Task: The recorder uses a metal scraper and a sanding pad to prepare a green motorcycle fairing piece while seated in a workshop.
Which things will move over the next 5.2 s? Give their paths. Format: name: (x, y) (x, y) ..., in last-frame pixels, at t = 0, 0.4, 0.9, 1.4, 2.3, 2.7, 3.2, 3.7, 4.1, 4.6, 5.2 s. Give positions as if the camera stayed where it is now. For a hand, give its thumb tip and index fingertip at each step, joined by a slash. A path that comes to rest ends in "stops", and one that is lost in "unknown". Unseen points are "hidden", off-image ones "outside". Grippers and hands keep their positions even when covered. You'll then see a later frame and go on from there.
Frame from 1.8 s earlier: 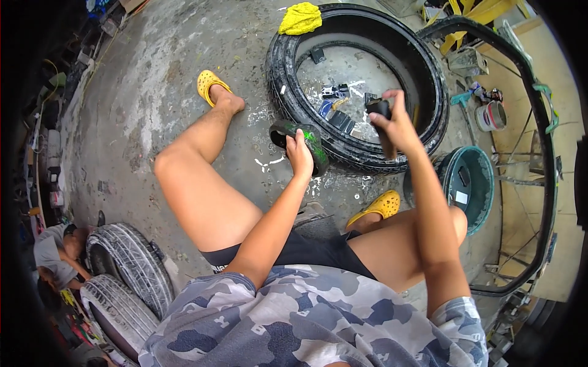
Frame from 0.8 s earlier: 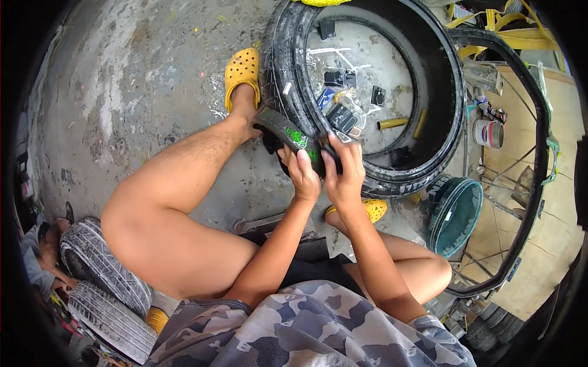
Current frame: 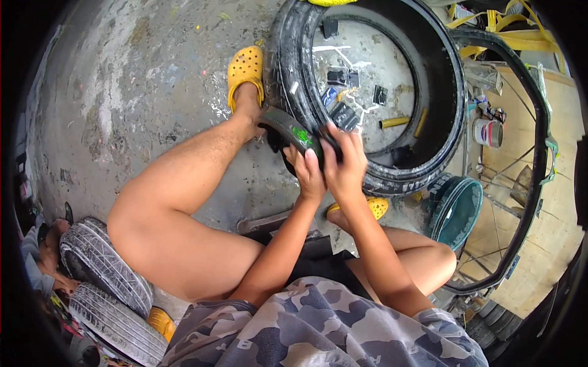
black and green fairing piece: (292, 134) (287, 142) (296, 149) (290, 152) (287, 149) (291, 151) (305, 165) (319, 175) (308, 178) (337, 272) (337, 272)
wooden block wrapped in black sandpaper: (332, 147) (329, 147) (347, 164) (336, 155) (328, 146) (338, 168) (370, 171) (358, 166) (351, 163) (346, 182) (346, 186)
left hand: (310, 150)/(307, 135) (305, 151)/(301, 136) (309, 146)/(306, 130) (304, 149)/(305, 135) (305, 146)/(308, 135) (305, 149)/(305, 136) (322, 137)/(302, 130) (325, 136)/(297, 126) (274, 128)/(273, 128) (357, 164)/(356, 148) (347, 146)/(347, 131)
right hand: (328, 143)/(332, 126) (325, 143)/(328, 126) (343, 160)/(352, 146) (331, 153)/(336, 141) (324, 138)/(327, 124) (334, 163)/(338, 149) (375, 150)/(380, 142) (370, 145)/(369, 140) (364, 144)/(366, 139) (353, 158)/(353, 147) (376, 161)/(339, 159)

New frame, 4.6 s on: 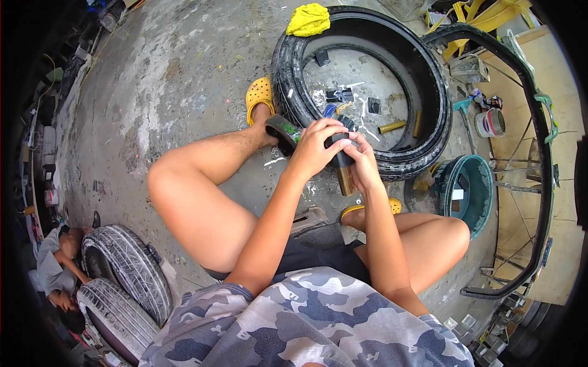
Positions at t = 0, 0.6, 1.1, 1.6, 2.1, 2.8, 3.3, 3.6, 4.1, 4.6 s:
wooden block wrapped in black sandpaper: (342, 162) (341, 162) (355, 155) (349, 153) (346, 153) (348, 138) (360, 141) (371, 134) (371, 128) (374, 133)
left hand: (346, 142)/(343, 131) (334, 128)/(333, 117) (335, 130)/(334, 126) (330, 118)/(325, 118) (335, 120)/(335, 129) (333, 121)/(338, 126) (348, 139)/(348, 126) (361, 151)/(360, 121) (382, 164)/(370, 127) (371, 152)/(378, 124)
right hand: (344, 141)/(344, 134) (360, 135)/(331, 140) (370, 132)/(359, 124) (370, 135)/(355, 122) (354, 139)/(354, 120) (350, 137)/(362, 118) (359, 136)/(370, 121) (367, 134)/(380, 123) (381, 135)/(382, 129) (392, 131)/(386, 124)

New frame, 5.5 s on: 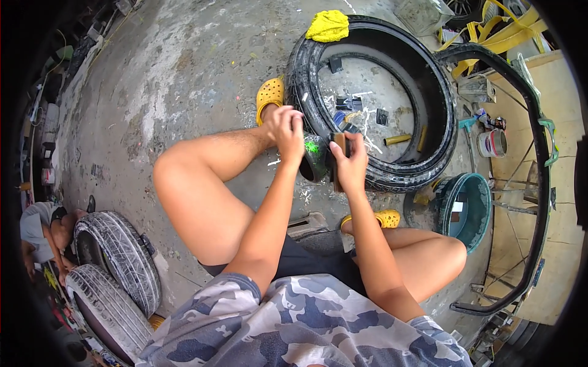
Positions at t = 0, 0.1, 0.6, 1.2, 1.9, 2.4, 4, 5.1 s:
black and green fairing piece: (312, 153) (322, 157) (314, 144) (312, 142) (311, 142) (310, 141) (315, 137) (313, 146)
wooden block wrapped in black sandpaper: (339, 156) (336, 142) (329, 135) (324, 128) (328, 124) (362, 138) (344, 133) (323, 125)
left hand: (297, 114)/(300, 115) (314, 119)/(318, 123) (302, 120)/(306, 119) stops
right hand: (333, 144)/(344, 137) (331, 138)/(341, 128) (327, 139)/(329, 122) (324, 131)/(323, 116) (327, 127)/(327, 113) (353, 128)/(358, 120) (341, 134)/(347, 125) (321, 130)/(321, 116)

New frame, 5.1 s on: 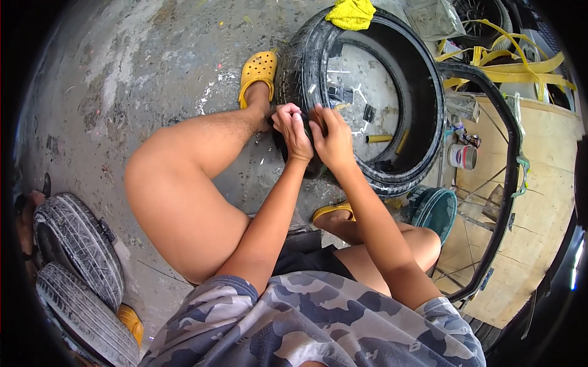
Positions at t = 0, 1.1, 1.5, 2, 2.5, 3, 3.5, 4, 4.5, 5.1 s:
black and green fairing piece: (312, 151) (308, 142) (324, 145) (295, 141) (295, 137) (296, 139) (297, 138) (304, 137) stops
wooden block wrapped in black sandpaper: (318, 122) (324, 123) (334, 118) (406, 147) (428, 171) (445, 191) (323, 138) (326, 129) (321, 128) (315, 116)
left hand: (297, 114)/(298, 110) (299, 88)/(283, 80) (296, 84)/(293, 83) (279, 82)/(270, 77) (279, 79)/(273, 74) (281, 80)/(273, 77) (284, 82)/(277, 77) (289, 81)/(280, 77) (287, 82)/(278, 79) (280, 82)/(279, 79)
right hand: (315, 126)/(318, 112) (315, 124)/(315, 108) (317, 115)/(314, 102) (405, 156)/(403, 131) (416, 217)/(414, 210) (439, 180)/(443, 171) (319, 140)/(334, 118) (325, 130)/(330, 108) (325, 135)/(327, 113) (316, 123)/(314, 100)

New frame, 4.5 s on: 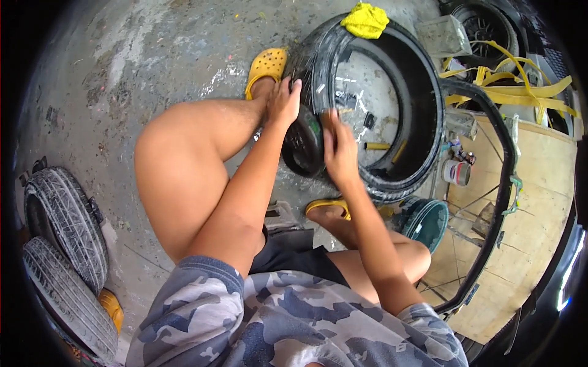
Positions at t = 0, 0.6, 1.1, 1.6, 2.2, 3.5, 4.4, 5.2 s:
wooden block wrapped in black sandpaper: (329, 128) (324, 116) (318, 125) (311, 109) (317, 115) (332, 157) (330, 120) (336, 150)
left hand: (299, 80)/(290, 76) (292, 79)/(291, 76) (285, 81)/(285, 76) (285, 80)/(284, 74) (286, 82)/(284, 74) (281, 84)/(282, 81) (288, 80)/(291, 93) (288, 79)/(289, 87)
right hand: (331, 136)/(336, 114) (324, 123)/(325, 100) (323, 136)/(323, 113) (308, 114)/(312, 90) (314, 124)/(317, 104) (325, 152)/(330, 130) (329, 127)/(337, 112) (331, 150)/(337, 131)

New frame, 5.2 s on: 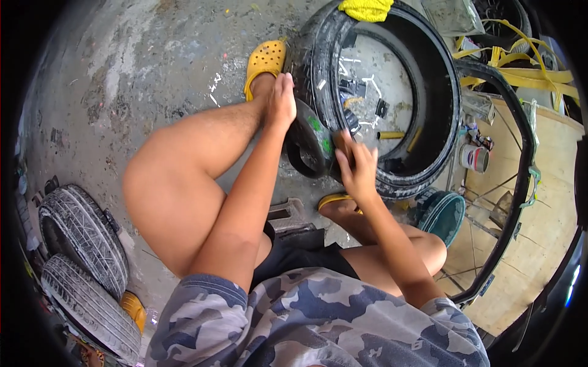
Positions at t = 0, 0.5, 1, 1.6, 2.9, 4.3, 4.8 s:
wooden block wrapped in black sandpaper: (345, 150) (329, 110) (379, 128) (428, 164) (370, 167) (380, 148) (381, 153)
left hand: (290, 74)/(292, 82) (297, 74)/(296, 77) (294, 72)/(288, 78) (306, 127)/(291, 88) (359, 146)/(359, 133) (366, 143)/(368, 126) (371, 137)/(372, 129)
right hand: (339, 150)/(345, 129) (332, 125)/(335, 106) (368, 114)/(371, 97) (426, 150)/(432, 139) (369, 153)/(368, 136) (383, 160)/(396, 136) (380, 163)/(392, 139)

